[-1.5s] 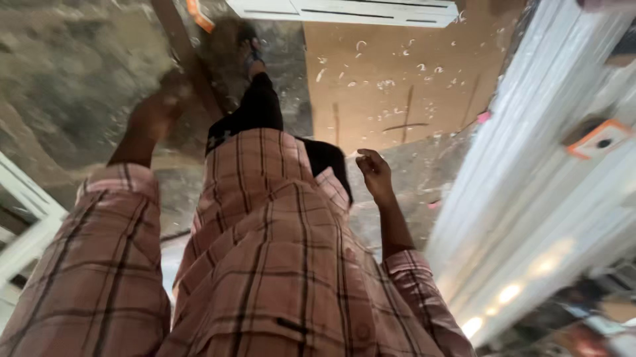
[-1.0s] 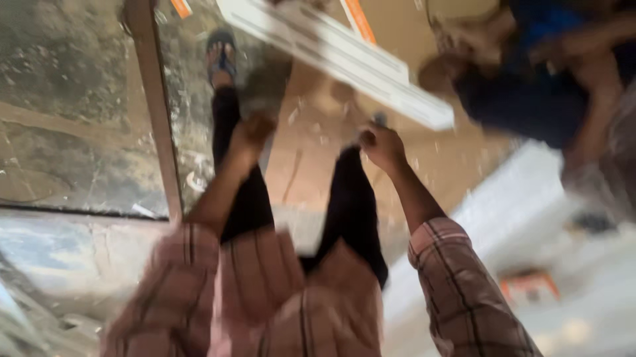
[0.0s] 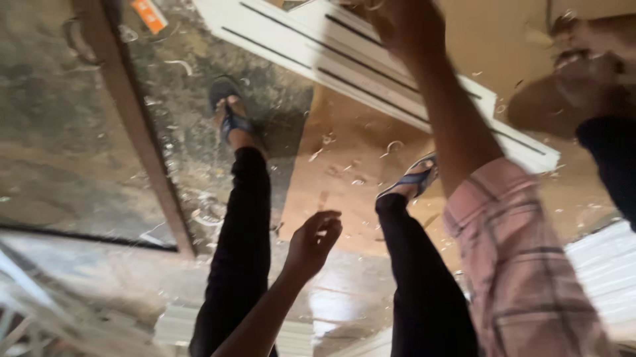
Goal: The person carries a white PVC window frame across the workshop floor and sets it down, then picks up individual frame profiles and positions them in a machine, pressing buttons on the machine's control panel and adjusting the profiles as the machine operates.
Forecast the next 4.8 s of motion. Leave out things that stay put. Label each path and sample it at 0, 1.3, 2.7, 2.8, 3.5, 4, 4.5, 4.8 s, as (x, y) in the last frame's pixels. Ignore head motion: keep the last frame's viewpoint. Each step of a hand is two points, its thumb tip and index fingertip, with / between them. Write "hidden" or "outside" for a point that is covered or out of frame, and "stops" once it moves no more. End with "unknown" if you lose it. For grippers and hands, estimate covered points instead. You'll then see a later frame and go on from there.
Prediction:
short white PVC profile: (383, 50) (420, 77) (380, 100) (383, 100) (324, 107) (319, 108) (319, 116) (295, 135)
left hand: (338, 230)/(338, 217) (347, 233)/(350, 220) (344, 232)/(347, 219) (343, 232)/(347, 218) (331, 226)/(327, 205) (327, 226)/(328, 209) (320, 223)/(320, 206) (315, 217)/(282, 194)
right hand: (380, 31)/outside (415, 86)/(418, 61) (403, 124)/(409, 91) (401, 124)/(407, 88) (353, 139)/(365, 111) (351, 136)/(361, 108) (345, 154)/(352, 125) (330, 188)/(330, 152)

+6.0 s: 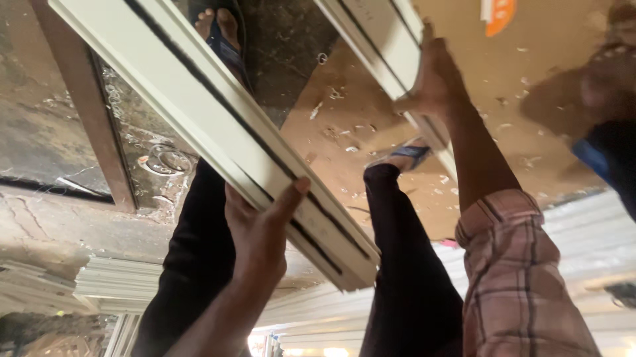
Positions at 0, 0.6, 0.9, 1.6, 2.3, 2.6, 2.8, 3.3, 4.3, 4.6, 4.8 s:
long white PVC profile: (388, 55) (536, 210) outside hidden hidden hidden hidden hidden hidden hidden hidden
right hand: (400, 108)/(432, 24) outside/(521, 274) outside unknown

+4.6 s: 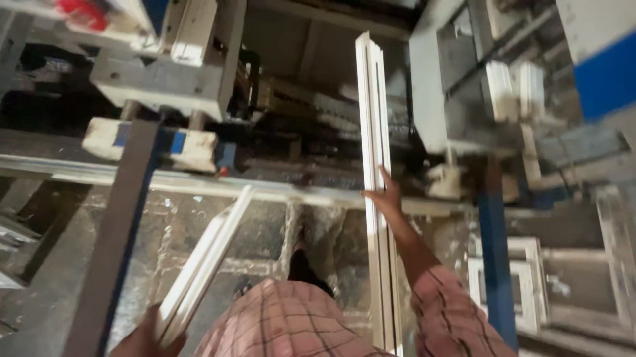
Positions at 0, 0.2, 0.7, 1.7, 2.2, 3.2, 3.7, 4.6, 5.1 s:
short white PVC profile: (204, 273) (199, 265) (197, 263) (154, 136) (165, 129) (127, 135) stops
short white PVC profile: (189, 273) (180, 268) (178, 273) (183, 124) (174, 117) (129, 118) stops
long white PVC profile: (374, 193) (382, 145) (355, 111) (377, 133) (377, 133) (385, 94) (288, 118) (324, 59) (376, 11)
long white PVC profile: (385, 193) (395, 139) (382, 66) (376, 90) stops
left hand: (184, 328)/(163, 299) (190, 314)/(163, 294) (208, 314)/(166, 303) (148, 129)/(149, 121) (149, 126)/(156, 119) (365, 162)/(342, 133) (215, 221)/(196, 186) (204, 240)/(187, 225) (198, 279)/(181, 275)
right hand: (364, 194)/(379, 167) (365, 131)/(384, 105) (346, 113)/(365, 96) (342, 236)/(354, 224) (350, 209)/(358, 203) (367, 98)/(366, 104) (311, 137)/(324, 106) (350, 105)/(355, 73) (352, 43)/(365, 23)

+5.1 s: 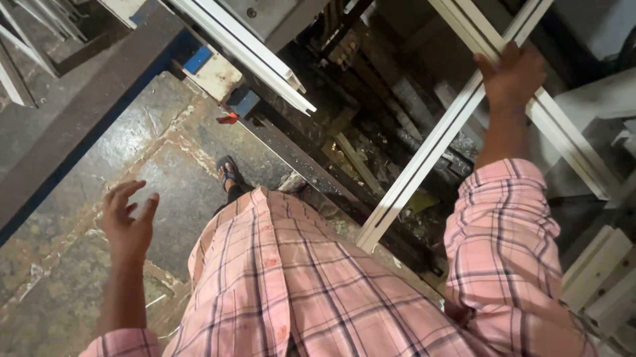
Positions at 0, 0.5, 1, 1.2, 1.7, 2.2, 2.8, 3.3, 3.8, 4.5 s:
long white PVC profile: (507, 74) (614, 152) (614, 152) (614, 152) (528, 94) (517, 82) (474, 32) (476, 57) (479, 45) (479, 45)
small red locking lever: (228, 119) (209, 119) (217, 118) (226, 113) stops
sliding machine head with support arm: (169, 40) (169, 40) (169, 40) (169, 40) (156, 24) (152, 26) (160, 28) (160, 28) (160, 28) (166, 24)
left hand: (156, 196)/(144, 183) (158, 97)/(172, 95) (200, 97)/(148, 90) (169, 92)/(129, 79) (119, 93)/(73, 68) (113, 90)/(65, 63) outside unknown

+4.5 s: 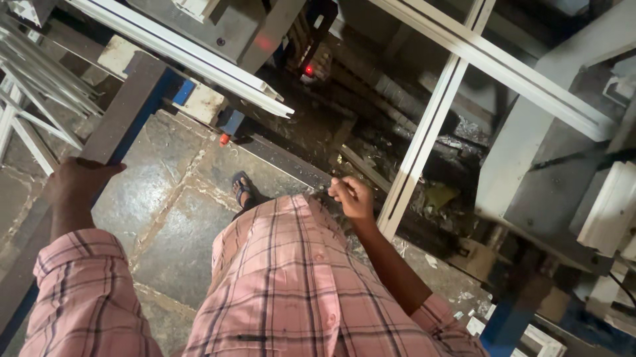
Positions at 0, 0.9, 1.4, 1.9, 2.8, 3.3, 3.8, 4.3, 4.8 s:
short white PVC profile: (174, 55) (174, 55) (174, 55) (174, 55) (200, 56) (222, 58) (179, 135) (187, 96) (202, 63)
small red locking lever: (225, 139) (225, 139) (257, 135) (248, 134) (225, 133) stops
sliding machine head with support arm: (159, 79) (176, 80) (185, 81) (182, 77) (168, 75) stops
right hand: (336, 180)/(334, 186) (276, 193)/(276, 188) (244, 160)/(245, 159) (228, 145)/(216, 145) (276, 108)/(297, 101) (318, 98)/(319, 102) (339, 79)/(314, 98) (212, 125)/(230, 109) (215, 90)/(226, 81)

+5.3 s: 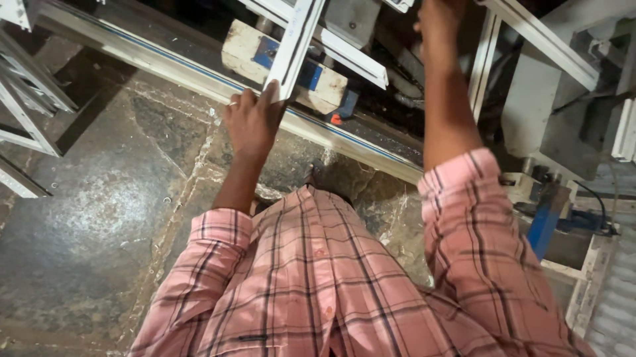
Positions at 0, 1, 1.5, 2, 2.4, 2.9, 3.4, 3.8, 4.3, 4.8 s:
short white PVC profile: (296, 40) (270, 34) (267, 45) (264, 54) (279, 34) (295, 32) (296, 26) (298, 27) (301, 31) (297, 35)
left hand: (281, 103)/(272, 81) (263, 107)/(249, 94) (267, 107)/(253, 89) (266, 110)/(251, 90) (274, 104)/(260, 80) (280, 102)/(271, 79) (282, 102)/(270, 78) (281, 103)/(271, 79) stops
right hand: outside outside outside outside (404, 64)/(411, 47) outside (310, 22)/outside outside outside outside

